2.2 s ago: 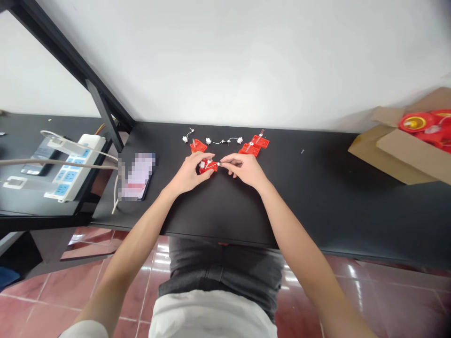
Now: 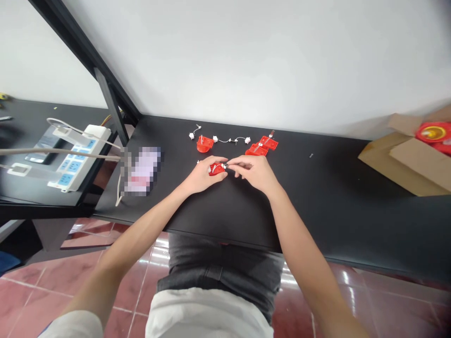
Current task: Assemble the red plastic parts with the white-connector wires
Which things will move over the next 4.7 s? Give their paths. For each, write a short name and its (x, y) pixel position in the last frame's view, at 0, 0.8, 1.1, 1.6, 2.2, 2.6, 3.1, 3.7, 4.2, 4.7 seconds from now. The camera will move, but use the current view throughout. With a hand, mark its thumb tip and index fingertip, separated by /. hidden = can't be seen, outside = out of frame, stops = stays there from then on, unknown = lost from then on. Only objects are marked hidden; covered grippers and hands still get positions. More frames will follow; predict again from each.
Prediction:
left hand: (226, 173)/(227, 162) (224, 170)/(228, 163) (225, 171)/(228, 163) (226, 174)/(228, 161) (227, 172)/(227, 161) (227, 172)/(227, 162) (227, 172)/(228, 160) (220, 162)/(219, 162) stops
right hand: (229, 167)/(227, 167) (229, 172)/(224, 174) (229, 173)/(225, 175) (228, 167)/(225, 173) (228, 170)/(227, 174) (228, 171)/(225, 175) (228, 170)/(225, 174) (228, 168)/(229, 156) (222, 168)/(219, 162) (225, 162)/(225, 164)

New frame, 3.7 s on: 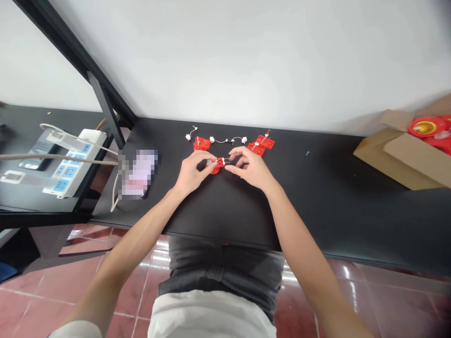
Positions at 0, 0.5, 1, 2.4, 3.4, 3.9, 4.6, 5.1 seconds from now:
left hand: (218, 163)/(217, 163) (216, 163)/(220, 160) (215, 162)/(217, 161) (222, 175)/(224, 163) (222, 174)/(224, 163) (220, 173)/(223, 166) (222, 170)/(224, 161) (218, 165)/(218, 165)
right hand: (225, 169)/(226, 157) (219, 169)/(216, 163) (223, 163)/(223, 165) (223, 169)/(225, 172) (223, 170)/(221, 172) (223, 171)/(221, 173) (225, 168)/(223, 171) (222, 170)/(221, 162)

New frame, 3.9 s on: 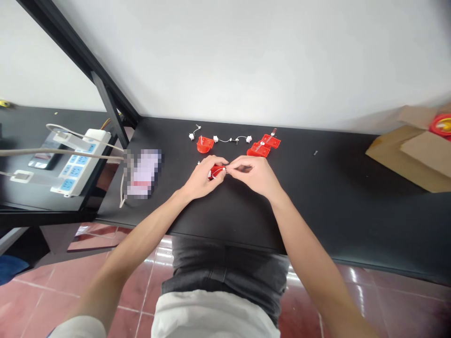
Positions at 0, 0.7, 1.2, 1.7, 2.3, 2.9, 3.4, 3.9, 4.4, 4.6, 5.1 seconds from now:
left hand: (224, 173)/(227, 166) (226, 170)/(227, 161) (222, 165)/(221, 165) (217, 166)/(220, 159) (218, 163)/(219, 160) (219, 163)/(219, 162) (218, 163)/(218, 160) (220, 165)/(221, 158) (220, 165)/(222, 164) stops
right hand: (227, 171)/(225, 174) (229, 168)/(226, 171) (226, 170)/(225, 161) (226, 169)/(225, 164) (226, 169)/(225, 165) (225, 168)/(224, 165) (225, 169)/(224, 165) (225, 169)/(222, 164) stops

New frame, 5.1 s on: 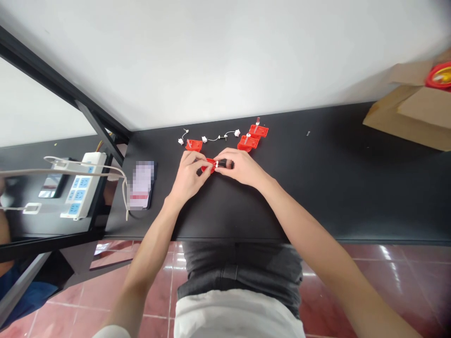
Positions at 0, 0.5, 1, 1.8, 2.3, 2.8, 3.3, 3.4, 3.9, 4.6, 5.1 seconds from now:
red plastic part with white wire: (210, 165) (208, 168) (210, 169) (208, 171) (208, 171) (207, 171) (212, 163) (215, 159) (216, 157) (220, 150) (220, 150)
red plastic part: (194, 146) (194, 146) (194, 146) (194, 146) (194, 146) (194, 146) (194, 146) (194, 146) (194, 146) (203, 158) (208, 167)
left hand: (212, 166)/(213, 168) (209, 169)/(211, 171) (209, 169)/(210, 172) (211, 168)/(208, 172) (210, 167)/(209, 173) (208, 169)/(208, 173) (200, 153)/(198, 148) (193, 145)/(191, 143) (178, 148)/(179, 135) (202, 162)/(201, 142) (186, 151)/(188, 136)
right hand: (216, 170)/(212, 166) (215, 172)/(211, 168) (214, 172)/(210, 169) (211, 173)/(208, 169) (212, 173)/(209, 168) (211, 174)/(208, 170) (218, 166)/(216, 161) (221, 163)/(219, 157) (222, 160)/(219, 155) (215, 164)/(212, 154) (210, 177)/(207, 162)

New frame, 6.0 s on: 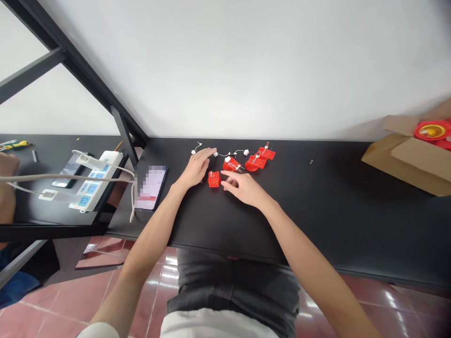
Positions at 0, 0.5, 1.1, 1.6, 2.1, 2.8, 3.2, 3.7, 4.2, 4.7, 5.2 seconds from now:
red plastic part: (214, 179) (214, 179) (214, 179) (214, 179) (216, 182) (220, 178) (226, 178) (228, 179) (228, 179) (228, 180) (224, 178)
white-connector wire: (219, 155) (212, 160) (217, 164) (222, 174) (227, 182) (236, 168) (236, 171) (231, 174) (230, 175) (230, 176) (225, 172)
left hand: (206, 161)/(217, 152) (208, 163)/(215, 156) (215, 165)/(216, 153) (220, 170)/(222, 162) (214, 193)/(222, 168) (219, 187)/(224, 166) (227, 187)/(230, 165) (228, 187)/(232, 166) (229, 186)/(231, 174) (230, 186)/(231, 177) (228, 189)/(230, 164)
right hand: (222, 183)/(217, 174) (223, 182)/(222, 164) (228, 174)/(221, 161) (224, 177)/(219, 173) (226, 183)/(223, 180) (237, 166)/(234, 166) (233, 168)/(235, 169) (227, 171)/(230, 172) (228, 171)/(228, 174) (229, 172)/(227, 176) (241, 168)/(238, 169)

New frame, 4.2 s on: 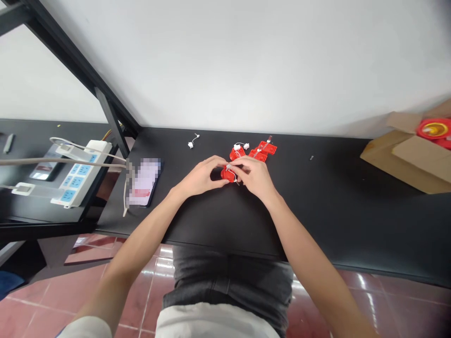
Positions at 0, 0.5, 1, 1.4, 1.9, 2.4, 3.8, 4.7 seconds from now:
red plastic part: (228, 175) (228, 175) (224, 173) (222, 175) (220, 174) (220, 175) stops
white-connector wire: (230, 170) (230, 171) (225, 167) (222, 170) (219, 171) hidden (220, 175) hidden
small white and metal contact piece: hidden hidden hidden hidden (197, 170) (197, 170) (202, 168) (229, 166)
left hand: (228, 182)/(231, 169) (229, 182)/(230, 172) (227, 185)/(230, 158) (226, 185)/(232, 163) (228, 182)/(232, 165) (229, 172)/(230, 168) (202, 167)/(205, 160) (224, 176)/(227, 165)
right hand: (228, 166)/(227, 169) (228, 166)/(226, 171) (241, 163)/(238, 164) (232, 178)/(229, 178) (231, 173)/(230, 177) (230, 176)/(229, 180) (236, 163)/(232, 163) (232, 164)/(234, 167)

